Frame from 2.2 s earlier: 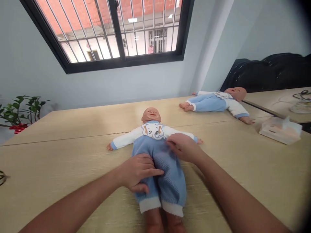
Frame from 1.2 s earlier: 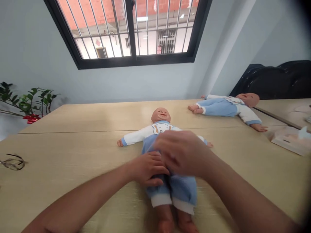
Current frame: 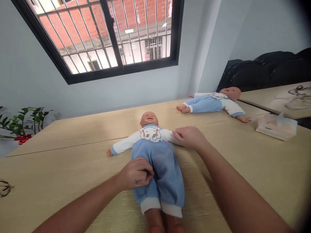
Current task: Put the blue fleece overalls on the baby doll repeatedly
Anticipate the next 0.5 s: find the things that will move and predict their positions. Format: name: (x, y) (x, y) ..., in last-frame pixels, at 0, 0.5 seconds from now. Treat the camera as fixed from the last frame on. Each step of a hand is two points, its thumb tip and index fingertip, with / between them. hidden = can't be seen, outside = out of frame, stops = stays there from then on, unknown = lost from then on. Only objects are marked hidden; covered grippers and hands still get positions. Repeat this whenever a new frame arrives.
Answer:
left hand: (152, 174)/(145, 180) (151, 179)/(156, 173)
right hand: (173, 132)/(177, 138) (163, 137)/(169, 149)

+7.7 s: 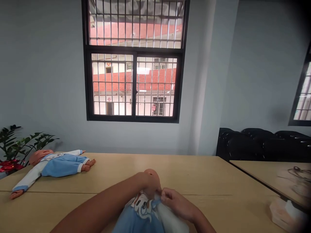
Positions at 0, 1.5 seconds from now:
left hand: (150, 200)/(158, 200) (157, 197)/(159, 196)
right hand: (159, 197)/(167, 200) outside

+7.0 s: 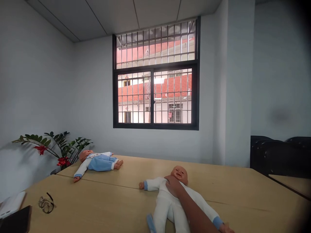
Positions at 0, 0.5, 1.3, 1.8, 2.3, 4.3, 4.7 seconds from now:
baby doll in white bodysuit: (173, 198) (173, 207) (172, 211) stops
blue fleece overalls: hidden outside (166, 223) (171, 206) outside outside outside
right hand: (167, 182)/(163, 178) (168, 188)/(163, 181) (190, 186)/(185, 186) (204, 215)/(207, 225) (165, 206)/(166, 207) unknown

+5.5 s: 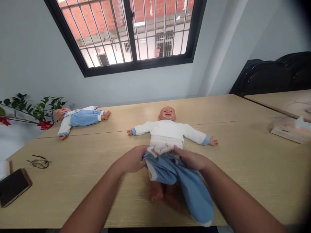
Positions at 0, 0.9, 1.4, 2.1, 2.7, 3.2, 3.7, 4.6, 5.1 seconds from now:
baby doll in white bodysuit: (167, 141) (167, 140) (170, 136) (174, 135) (176, 136) stops
blue fleece overalls: (176, 175) (176, 199) (174, 186) (157, 184) (161, 182) (162, 179) (162, 177) stops
left hand: (149, 163)/(158, 159) (159, 226)/(147, 206) (151, 175)/(153, 172) (141, 160)/(134, 158) (142, 156)/(141, 154) (140, 152)/(135, 155) (142, 154)/(139, 149) (143, 154)/(140, 148) (148, 159)/(145, 146)
right hand: (170, 147)/(159, 158) (159, 160)/(155, 163) (164, 146)/(154, 135) (166, 144)/(159, 141) (166, 144)/(163, 144) (164, 149)/(161, 147) (163, 147)/(161, 144) (159, 145)/(160, 144) (157, 147)/(159, 146)

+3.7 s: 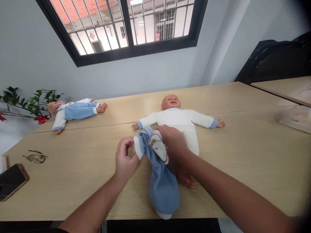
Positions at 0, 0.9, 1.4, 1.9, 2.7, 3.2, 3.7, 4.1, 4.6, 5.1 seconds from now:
baby doll in white bodysuit: (177, 127) (177, 128) (176, 128) (175, 129) (173, 131) (173, 134) (169, 138) stops
blue fleece overalls: (159, 171) (160, 169) (161, 170) (158, 168) (162, 140) (162, 142) (164, 153) (161, 154) (163, 153) (163, 152)
left hand: (139, 147)/(136, 142) (140, 147)/(137, 142) (145, 152)/(142, 139) (148, 149)/(138, 139) (139, 149)/(131, 140) (144, 171)/(136, 162) (140, 182)/(131, 176) (133, 157)/(135, 156) (158, 115)/(157, 116) (163, 131)/(163, 130)
right hand: (162, 139)/(159, 136) (158, 137)/(158, 137) (155, 140)/(157, 138) unknown

